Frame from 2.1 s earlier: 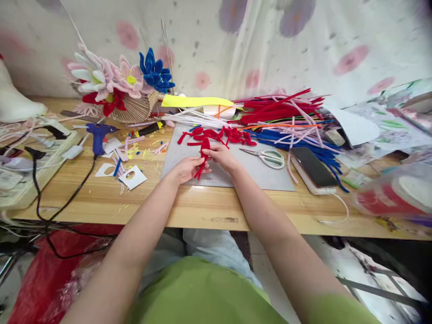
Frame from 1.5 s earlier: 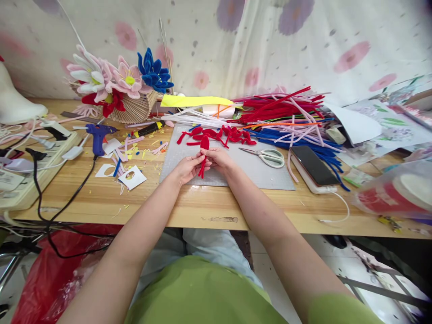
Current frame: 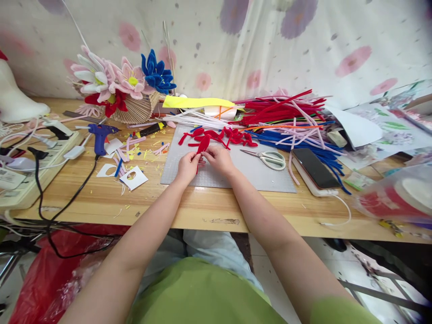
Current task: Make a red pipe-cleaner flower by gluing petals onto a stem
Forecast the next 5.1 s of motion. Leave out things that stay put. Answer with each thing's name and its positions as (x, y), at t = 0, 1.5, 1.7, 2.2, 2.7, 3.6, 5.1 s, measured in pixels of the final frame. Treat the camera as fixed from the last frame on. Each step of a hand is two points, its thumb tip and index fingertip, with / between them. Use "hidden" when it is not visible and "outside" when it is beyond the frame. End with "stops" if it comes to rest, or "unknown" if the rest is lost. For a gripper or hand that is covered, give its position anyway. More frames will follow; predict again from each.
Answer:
red pipe-cleaner petal: (203, 147) (195, 143) (208, 146) (211, 143) (200, 139) (200, 138) (209, 143)
left hand: (202, 155)/(203, 154) (196, 148)/(196, 149) (210, 152)/(212, 152) (213, 149)/(215, 149) (207, 144)/(207, 144) (204, 143)/(203, 144) (208, 145)/(205, 142)
right hand: (202, 153)/(205, 158) (204, 143)/(204, 147) (211, 141)/(207, 145) (208, 137)/(208, 139) (205, 144)/(209, 147) (202, 145)/(208, 152) (205, 143)/(206, 146)

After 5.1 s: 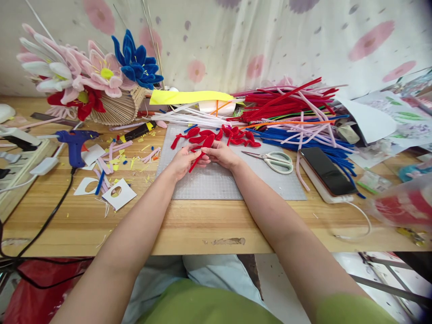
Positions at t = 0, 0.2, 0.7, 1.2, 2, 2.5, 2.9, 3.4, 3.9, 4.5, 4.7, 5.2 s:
red pipe-cleaner petal: (206, 147) (208, 144) (208, 143) (193, 140) (200, 145) (202, 145) (203, 144) (203, 145) (207, 146) stops
left hand: (206, 150)/(202, 145) (204, 146)/(195, 145) (204, 150)/(202, 147) (201, 146)/(196, 148) (204, 155)/(198, 157) (203, 157)/(200, 157) (203, 156)/(199, 155) (204, 154)/(202, 157) (203, 150)/(202, 154) (206, 154)/(205, 156) (206, 155)/(207, 159) (208, 161)/(205, 161)

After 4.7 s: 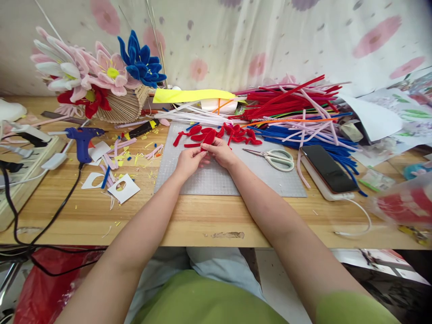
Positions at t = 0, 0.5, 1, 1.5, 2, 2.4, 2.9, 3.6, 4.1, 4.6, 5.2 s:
red pipe-cleaner petal: (208, 140) (208, 142) (207, 142) (207, 142) (206, 147) (209, 151) (209, 150) (206, 149) (206, 145) (198, 144) (199, 147)
left hand: (206, 152)/(208, 156) (208, 158)/(206, 158) (208, 154)/(208, 157) (209, 149)/(210, 155) (210, 149)/(210, 153) (216, 155)/(211, 160) (217, 157)/(213, 160) (213, 154)/(212, 158) (204, 150)/(203, 145) (196, 144)/(191, 140) (200, 143)/(191, 139)
right hand: (200, 145)/(204, 146) (198, 144)/(204, 145) (200, 147)/(205, 146) (200, 149)/(204, 148) (205, 137)/(201, 142) (207, 132)/(201, 145) (204, 141)/(201, 146) (200, 148)/(204, 152) (204, 136)/(209, 140) (197, 135)/(200, 150) (194, 140)/(202, 152)

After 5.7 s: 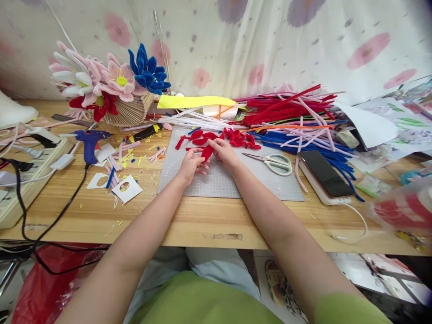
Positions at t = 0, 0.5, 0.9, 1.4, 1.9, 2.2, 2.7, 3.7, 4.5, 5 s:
red pipe-cleaner petal: (207, 153) (202, 151) (202, 150) (193, 146) (195, 155) (191, 154) (192, 153) (191, 150) stops
left hand: (209, 155)/(203, 151) (203, 148)/(196, 150) (203, 146)/(196, 149) (195, 143)/(195, 141) (191, 150)/(186, 148) (193, 149)/(187, 149) (198, 151)/(188, 147) (189, 143)/(184, 150) (197, 152)/(194, 150) (200, 152)/(195, 150)
right hand: (206, 137)/(215, 147) (205, 147)/(210, 152) (201, 142)/(208, 150) (191, 156)/(193, 148) (198, 162)/(195, 162) (193, 157)/(196, 161) (192, 160)/(196, 162) (197, 150)/(199, 153) (195, 158)/(194, 158) (198, 152)/(200, 156)

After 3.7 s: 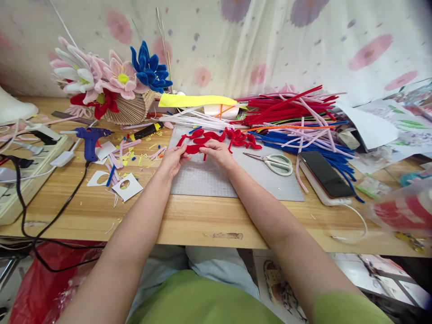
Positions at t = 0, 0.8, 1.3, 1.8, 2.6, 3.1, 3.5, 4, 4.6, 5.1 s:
left hand: (190, 142)/(185, 149) (198, 151)/(195, 149) (201, 152)/(196, 149) (199, 151)/(193, 148) (199, 150)/(197, 148) (201, 150)/(197, 148) (198, 150)/(196, 149) (199, 149)/(196, 149) (194, 142)/(190, 146) (197, 141)/(191, 152)
right hand: (198, 149)/(200, 152) (196, 157)/(195, 157) (199, 152)/(201, 156) (198, 151)/(201, 155) (199, 151)/(199, 155) (201, 149)/(199, 152) (200, 149)/(198, 153) (199, 150)/(197, 154) (191, 160)/(190, 161) (187, 156)/(192, 164)

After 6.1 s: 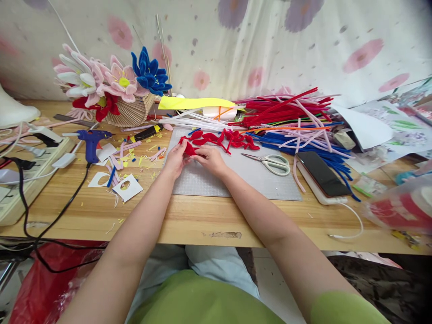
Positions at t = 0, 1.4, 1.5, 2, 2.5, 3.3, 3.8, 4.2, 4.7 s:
left hand: (190, 138)/(189, 147) (197, 146)/(192, 150) (197, 146)/(192, 149) (199, 146)/(193, 151) (201, 150)/(195, 153) (196, 151)/(190, 157) (198, 151)/(194, 153) (196, 151)/(193, 152) (194, 148)/(192, 151)

